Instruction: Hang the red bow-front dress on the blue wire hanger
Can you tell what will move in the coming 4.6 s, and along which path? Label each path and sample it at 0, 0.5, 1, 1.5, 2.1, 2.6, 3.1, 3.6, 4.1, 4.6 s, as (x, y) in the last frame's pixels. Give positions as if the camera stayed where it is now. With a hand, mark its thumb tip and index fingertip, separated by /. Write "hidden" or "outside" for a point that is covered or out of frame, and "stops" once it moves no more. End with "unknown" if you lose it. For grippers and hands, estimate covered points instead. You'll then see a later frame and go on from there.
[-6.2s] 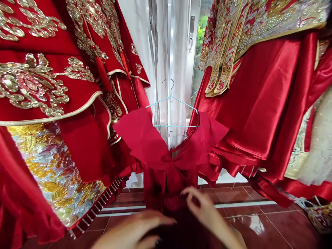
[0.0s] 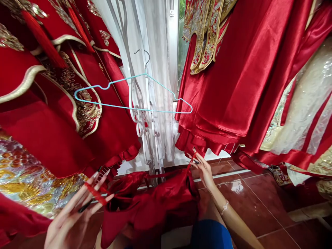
red bow-front dress: (153, 211) (158, 179) (157, 172) (155, 172) (159, 174) (156, 176) (158, 175) (158, 177) (156, 170) (155, 169)
left hand: (93, 209)/(85, 178) (86, 112)/(76, 103) (93, 87)/(96, 88) (93, 102)/(99, 93) (117, 157)/(119, 163) (116, 164)/(124, 163) (116, 151)/(114, 158) (105, 153)/(101, 148) (95, 131)/(92, 127) (91, 115)/(90, 114)
right hand: (197, 162)/(194, 155) (196, 108)/(197, 96) (179, 104)/(177, 97) (200, 112)/(196, 106) (196, 157)/(195, 156) (203, 150)/(206, 143) (203, 152)/(206, 143) (198, 142)/(202, 129) (194, 107)/(214, 87) (184, 107)/(181, 91)

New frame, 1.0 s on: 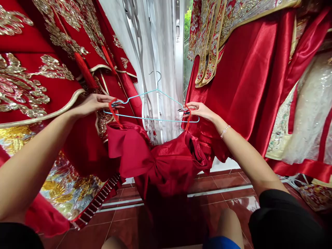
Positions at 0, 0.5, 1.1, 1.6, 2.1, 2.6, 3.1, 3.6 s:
left hand: (115, 102)/(116, 103) (115, 115)/(120, 107) (130, 163)/(131, 168) (128, 169)/(135, 168) (129, 156)/(127, 163) (121, 157)/(117, 154) (114, 138)/(112, 135) (111, 125)/(110, 124)
right hand: (185, 114)/(183, 108) (205, 121)/(201, 116) (203, 166)/(203, 165) (210, 157)/(212, 150) (210, 160)/(213, 151) (204, 150)/(208, 137) (199, 117)/(217, 99) (190, 117)/(187, 102)

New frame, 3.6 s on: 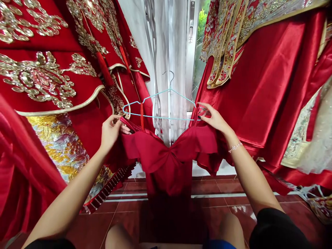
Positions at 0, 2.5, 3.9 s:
red bow-front dress: (169, 173) (168, 166) (171, 170)
left hand: (125, 119)/(123, 119) (132, 99)/(124, 100) unknown
right hand: (200, 116)/(198, 102) (204, 98)/(204, 94) unknown

